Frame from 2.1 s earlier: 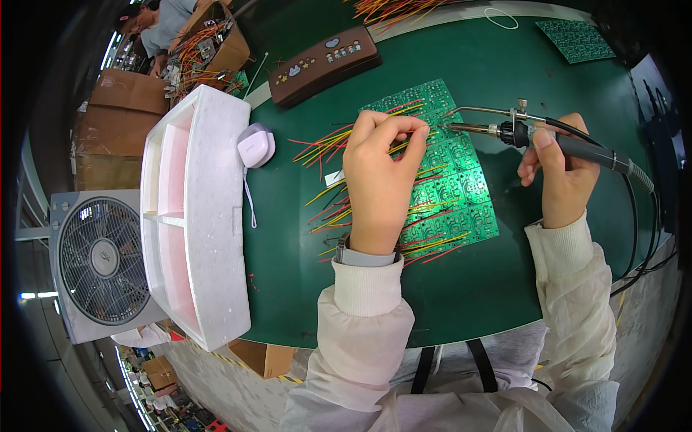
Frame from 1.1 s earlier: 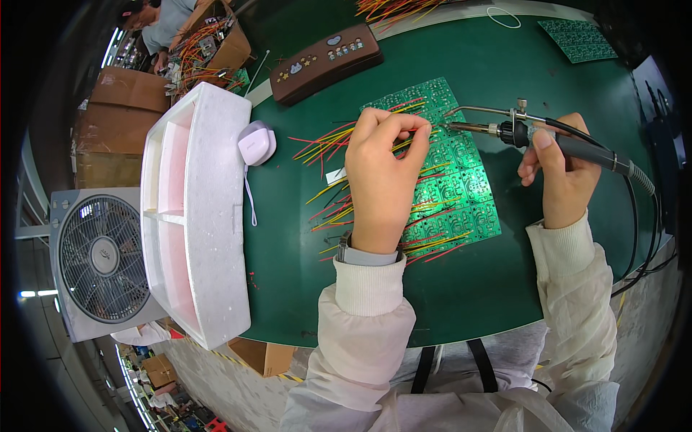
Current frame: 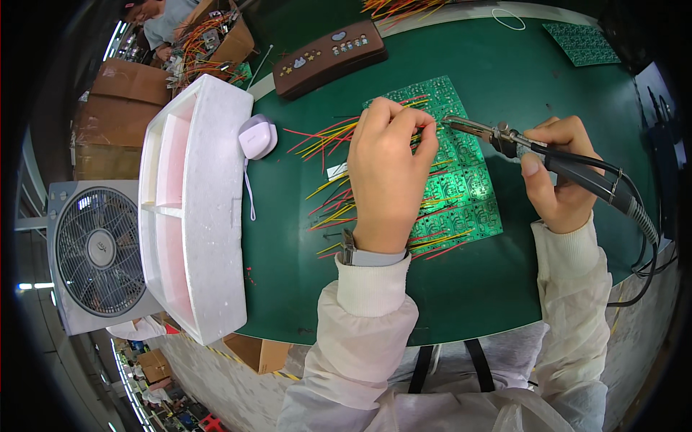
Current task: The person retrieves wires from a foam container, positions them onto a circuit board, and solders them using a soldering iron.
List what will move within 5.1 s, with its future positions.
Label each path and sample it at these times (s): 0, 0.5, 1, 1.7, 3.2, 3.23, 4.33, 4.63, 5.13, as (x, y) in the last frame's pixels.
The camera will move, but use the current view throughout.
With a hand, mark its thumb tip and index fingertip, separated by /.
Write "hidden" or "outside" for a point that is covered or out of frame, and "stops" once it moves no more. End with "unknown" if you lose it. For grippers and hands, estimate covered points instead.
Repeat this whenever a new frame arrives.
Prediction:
soldering iron with solder feed tube: (536, 153) (547, 149) (559, 126) (554, 123) (561, 168) (561, 169) (560, 172) (558, 177) (550, 183)
right hand: (524, 156)/(535, 139) (540, 152)/(550, 137) (552, 127)/(556, 123) (547, 123)/(553, 119) (572, 155)/(569, 162) (573, 155)/(570, 163) (569, 157)/(571, 171) (566, 173)/(569, 175) (555, 197)/(560, 171)

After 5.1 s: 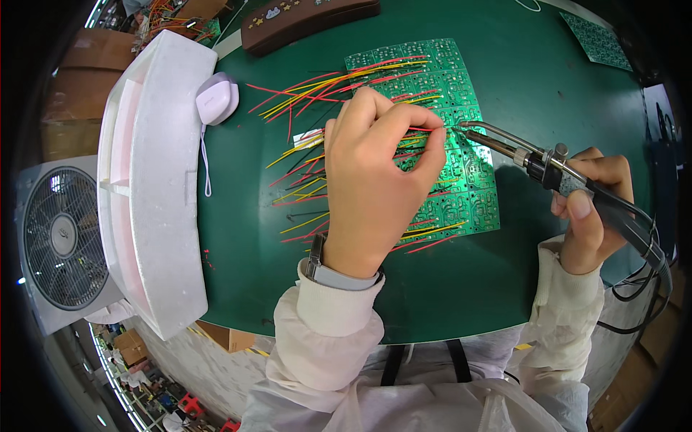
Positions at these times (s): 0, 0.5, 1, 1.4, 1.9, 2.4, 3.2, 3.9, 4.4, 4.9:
soldering iron with solder feed tube: (564, 179) (558, 189) (586, 179) (589, 161) (601, 142) (598, 137) (594, 134) (592, 143) (589, 199) (572, 202)
short red wire: (421, 130) (420, 129) (421, 128) (414, 115) (403, 121) stops
short red wire: hidden hidden hidden hidden hidden hidden (128, 112) (421, 133) (425, 148) (422, 154)
left hand: (424, 133)/(424, 124) (426, 133)/(425, 127) (428, 135)/(426, 130) (425, 122)/(421, 117) (204, 42)/(201, 30) (171, 102)/(174, 95) (116, 91)/(117, 89) (439, 136)/(436, 129) (432, 150)/(433, 139) (431, 154)/(430, 145)
right hand: (572, 197)/(574, 167) (560, 205)/(571, 177) (602, 200)/(601, 177) (595, 167)/(600, 159) (600, 133)/(601, 138) (600, 130)/(599, 136) (596, 125)/(596, 135) (599, 136)/(597, 146) (602, 202)/(596, 196) (588, 202)/(586, 205)

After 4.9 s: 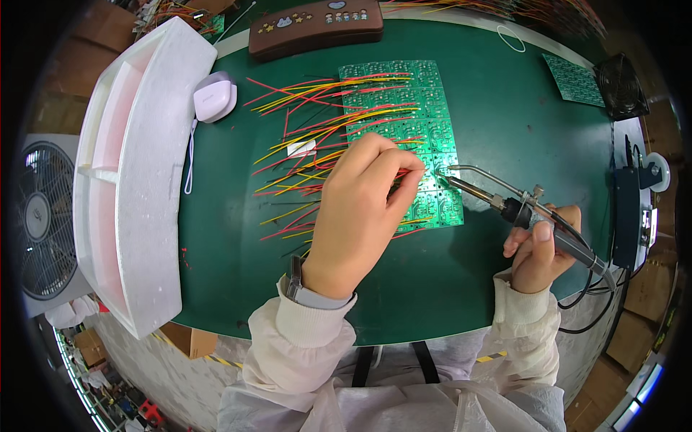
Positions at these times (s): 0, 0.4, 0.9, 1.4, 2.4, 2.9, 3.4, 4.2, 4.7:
soldering iron with solder feed tube: (534, 220) (532, 220) (533, 219) (533, 218) (532, 218) (532, 222) (530, 220) (534, 220) (547, 211)

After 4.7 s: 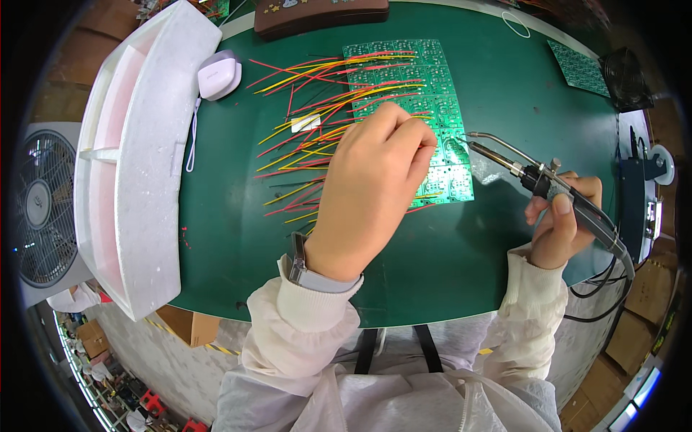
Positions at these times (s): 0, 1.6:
soldering iron with solder feed tube: (556, 190) (550, 230)
left hand: (419, 150)/(422, 141) (415, 174)/(418, 168)
right hand: (566, 195)/(562, 186) (563, 230)/(556, 225)

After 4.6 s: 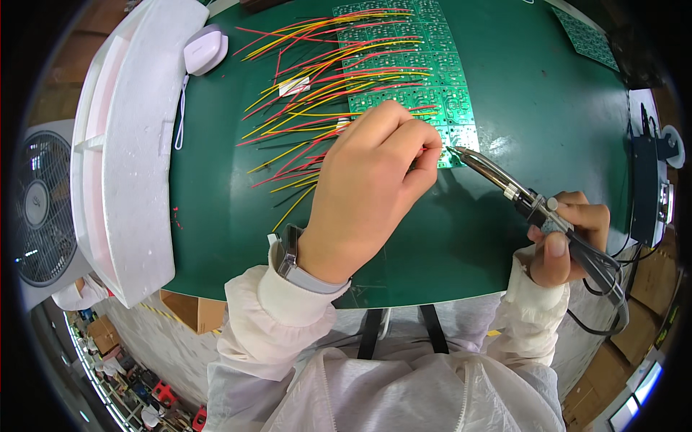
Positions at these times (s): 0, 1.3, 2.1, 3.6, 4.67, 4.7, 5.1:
soldering iron with solder feed tube: (546, 218) (572, 198) (580, 136) (565, 105) (558, 100) (559, 101) (553, 104)
green circuit board with attached wires: (407, 83) (406, 79) (414, 144) stops
short red wire: (417, 160) (415, 228) stops
short red wire: hidden hidden (397, 46) hidden (320, 75) stops
left hand: (420, 152)/(426, 143) (406, 188)/(404, 183) (412, 49)/(406, 46) (417, 63)/(414, 58) (419, 59)/(413, 57) (420, 57)/(413, 55) (424, 59)/(420, 56)
right hand: (548, 238)/(562, 210) (583, 208)/(583, 193) (591, 131)/(581, 128) (568, 99)/(569, 106) (558, 106)/(567, 102) (558, 106)/(566, 101) (555, 112)/(563, 104)

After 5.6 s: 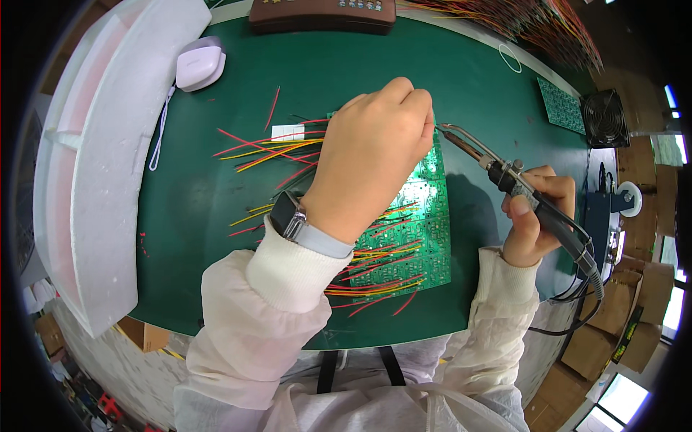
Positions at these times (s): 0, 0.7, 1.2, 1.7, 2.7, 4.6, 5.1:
right hand: (517, 196)/(527, 183) (515, 194)/(528, 183) (532, 194)/(540, 185) (528, 187)/(534, 183) stops

